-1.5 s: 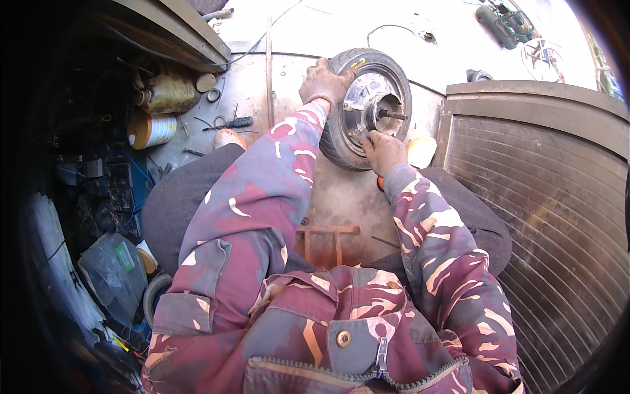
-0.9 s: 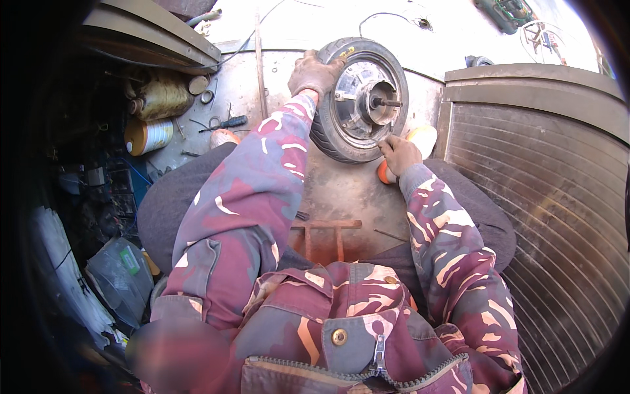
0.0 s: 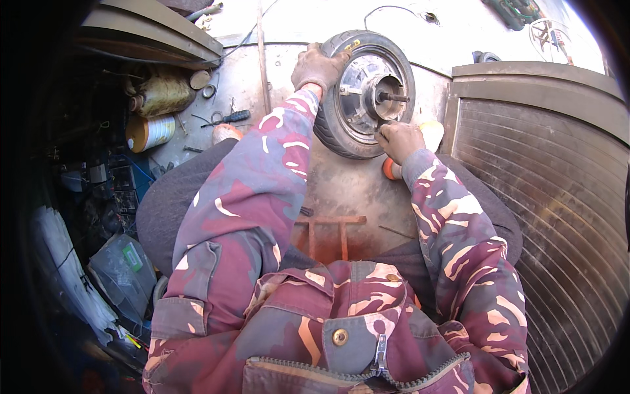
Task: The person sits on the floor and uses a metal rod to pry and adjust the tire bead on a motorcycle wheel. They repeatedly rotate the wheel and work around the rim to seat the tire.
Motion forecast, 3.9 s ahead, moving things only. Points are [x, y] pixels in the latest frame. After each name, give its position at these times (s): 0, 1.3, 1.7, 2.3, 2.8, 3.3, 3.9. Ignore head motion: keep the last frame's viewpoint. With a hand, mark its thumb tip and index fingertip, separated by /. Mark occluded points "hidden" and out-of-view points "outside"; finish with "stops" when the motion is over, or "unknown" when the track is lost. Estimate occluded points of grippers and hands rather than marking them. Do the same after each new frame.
motorcycle wheel with black tire and silver hub: [366, 95] [365, 97] [363, 98] [347, 94] [328, 89] [320, 89] [326, 85]
small silver metal rod tool: [382, 125] [389, 132] [373, 145] [372, 131] [365, 93] [340, 72] [345, 61]
left hand: [347, 55]/[316, 49] [350, 49]/[315, 49] [342, 63]/[310, 53] [293, 80]/[275, 82] [276, 122]/[292, 121] [280, 128]/[301, 131] [292, 120]/[305, 128]
right hand: [377, 135]/[386, 136] [380, 136]/[393, 141] [380, 137]/[372, 144] [372, 126]/[370, 134] [362, 92]/[366, 97] [337, 78]/[343, 82] [345, 63]/[351, 65]

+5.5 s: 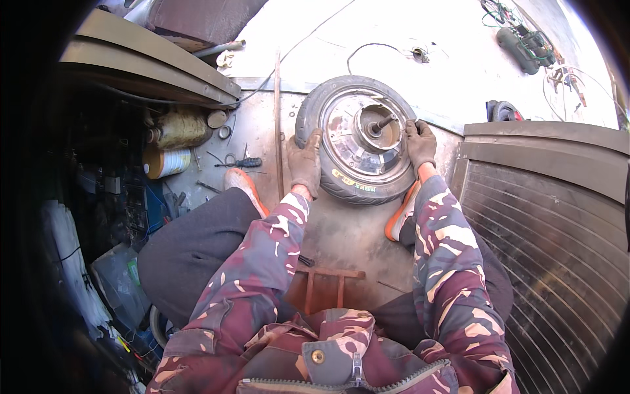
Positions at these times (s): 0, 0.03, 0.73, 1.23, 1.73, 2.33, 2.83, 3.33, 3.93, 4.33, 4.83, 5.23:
motorcycle wheel with black tire and silver hub: [358, 138] [357, 138] [364, 141] [368, 148] stops
small silver metal rod tool: [415, 122] [416, 122] [399, 168] [393, 183] [392, 181] [393, 180] [394, 187] [387, 184] [394, 184] [396, 181] [397, 172] [397, 175]
left hand: [318, 129]/[302, 132] [318, 130]/[303, 132] [331, 138]/[303, 138] [338, 124]/[304, 117] [339, 123]/[305, 118] [341, 124]/[305, 119] [342, 125]/[308, 119] [341, 133]/[307, 123] [342, 126]/[307, 122] stops
right hand: [408, 121]/[410, 122] [409, 122]/[410, 123] [398, 174]/[402, 171] [393, 185]/[396, 181] [393, 183]/[396, 179] [391, 185]/[397, 183] [383, 187]/[386, 188] [384, 180]/[380, 182] [392, 186]/[396, 181] stops

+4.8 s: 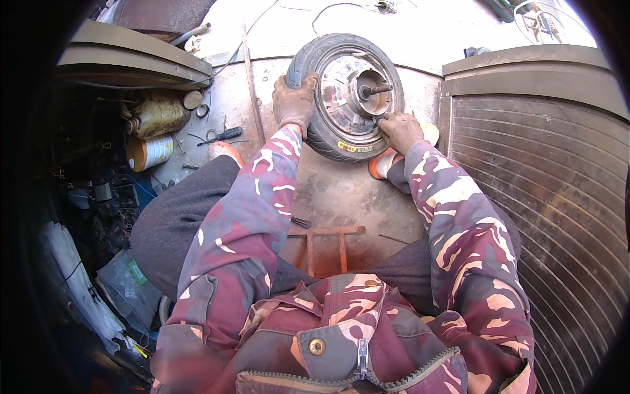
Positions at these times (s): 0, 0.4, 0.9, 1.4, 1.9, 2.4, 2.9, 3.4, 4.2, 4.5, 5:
small silver metal rod tool: [380, 118] [380, 121] [380, 124] [377, 136] [375, 137] [381, 132] [381, 125] [380, 125] [380, 139] [376, 141] [371, 145]
right hand: [381, 130]/[385, 129] [381, 132]/[385, 131] [376, 132]/[385, 126] [373, 128]/[372, 139] [372, 133]/[371, 135] [380, 133]/[383, 130] [379, 131]/[383, 128] [377, 134]/[381, 130] [372, 135]/[384, 138] [374, 138]/[383, 142] [369, 136]/[378, 143]

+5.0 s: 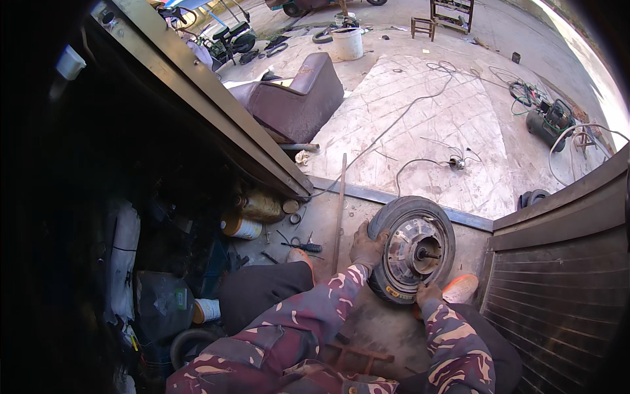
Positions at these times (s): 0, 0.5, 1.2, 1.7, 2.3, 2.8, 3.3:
small silver metal rod tool: [420, 290] [410, 297] [409, 297] [411, 290] [422, 289] [438, 270] [440, 262]
left hand: [388, 230]/[364, 223] [384, 233]/[362, 224] [386, 229]/[363, 220] [387, 221]/[366, 217] [385, 215]/[364, 210] stops
right hand: [420, 282]/[427, 289] [418, 284]/[415, 291] [416, 287]/[411, 292] [415, 281]/[411, 286] [428, 277]/[428, 281] [438, 271]/[441, 269] [439, 270]/[440, 267]

